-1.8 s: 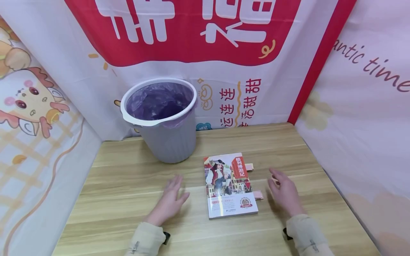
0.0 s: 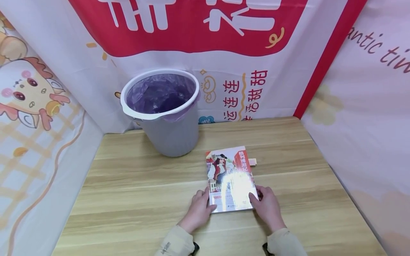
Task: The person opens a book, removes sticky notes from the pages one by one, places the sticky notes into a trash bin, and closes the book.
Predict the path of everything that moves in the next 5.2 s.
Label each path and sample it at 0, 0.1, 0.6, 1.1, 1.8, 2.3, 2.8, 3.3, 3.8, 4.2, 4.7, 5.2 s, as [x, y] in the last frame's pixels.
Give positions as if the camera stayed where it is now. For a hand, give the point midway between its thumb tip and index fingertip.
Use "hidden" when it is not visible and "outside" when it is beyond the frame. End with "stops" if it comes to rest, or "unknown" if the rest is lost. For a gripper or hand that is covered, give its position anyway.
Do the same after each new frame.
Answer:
illustrated paperback book: [231, 179] [231, 178] [231, 178] [231, 178] [231, 178] [231, 177] [230, 178] [229, 178] [216, 180] [212, 182] stops
left hand: [209, 195] [209, 195] [208, 195] [208, 196] [208, 196] [208, 196] [208, 197] [190, 190] [157, 176] [159, 178] [169, 176] [170, 180]
right hand: [249, 190] [249, 189] [237, 189] [242, 191] [241, 190] [239, 188] [237, 189] [219, 189] [195, 201] [190, 208] [190, 209] [193, 207]

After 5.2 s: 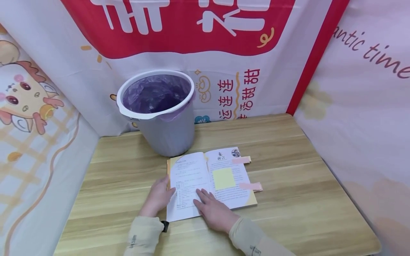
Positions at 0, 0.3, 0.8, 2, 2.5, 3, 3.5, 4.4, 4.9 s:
yellow square sticky note: [224, 178] [224, 178] [224, 178] [224, 178] [224, 178] [218, 178] [219, 177] [217, 171] [217, 170]
left hand: [169, 180] [185, 179] [192, 185] [207, 189] stops
right hand: [193, 205] [195, 203] [202, 194] [215, 183] [213, 180] [218, 180] [217, 182] [216, 177] [219, 171]

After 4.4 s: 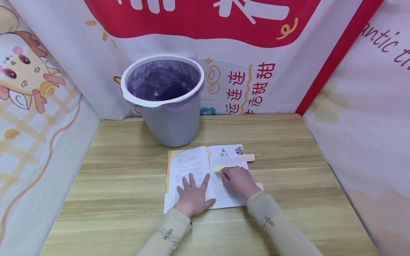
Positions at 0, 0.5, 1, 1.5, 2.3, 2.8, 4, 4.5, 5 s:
yellow square sticky note: [222, 169] [221, 168] [223, 167] [225, 166] [240, 160] [258, 149] [229, 62] [188, 68] [179, 76]
right hand: [218, 174] [222, 168] [225, 166] [227, 165] [243, 158] [262, 146] [232, 69] [193, 72] [183, 77]

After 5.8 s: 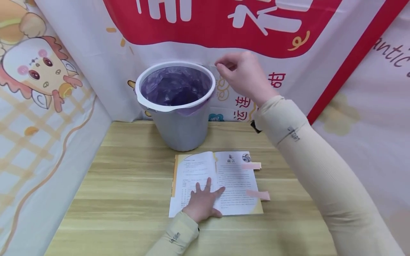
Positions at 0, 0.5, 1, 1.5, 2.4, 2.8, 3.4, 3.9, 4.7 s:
right hand: [213, 68] [241, 99] [258, 146] [262, 173] [260, 192] [257, 194] stops

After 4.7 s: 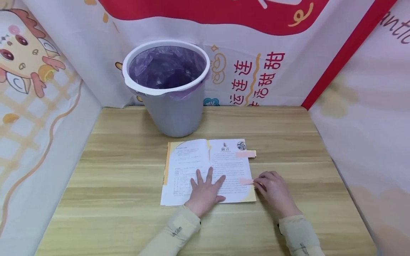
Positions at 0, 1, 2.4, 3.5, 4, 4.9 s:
pink sticky note strip: [248, 181] [249, 183] [255, 174] [267, 127] [261, 78] [190, 48]
right hand: [251, 183] [254, 184] [261, 173] [275, 131] [265, 83] [200, 54]

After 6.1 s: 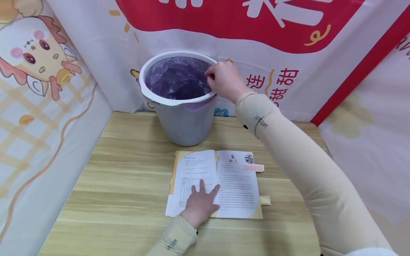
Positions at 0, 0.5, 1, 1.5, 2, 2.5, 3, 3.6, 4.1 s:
right hand: [203, 77] [222, 71] [251, 86] [265, 114] [268, 151] [269, 171] [267, 183] [264, 186] [261, 182]

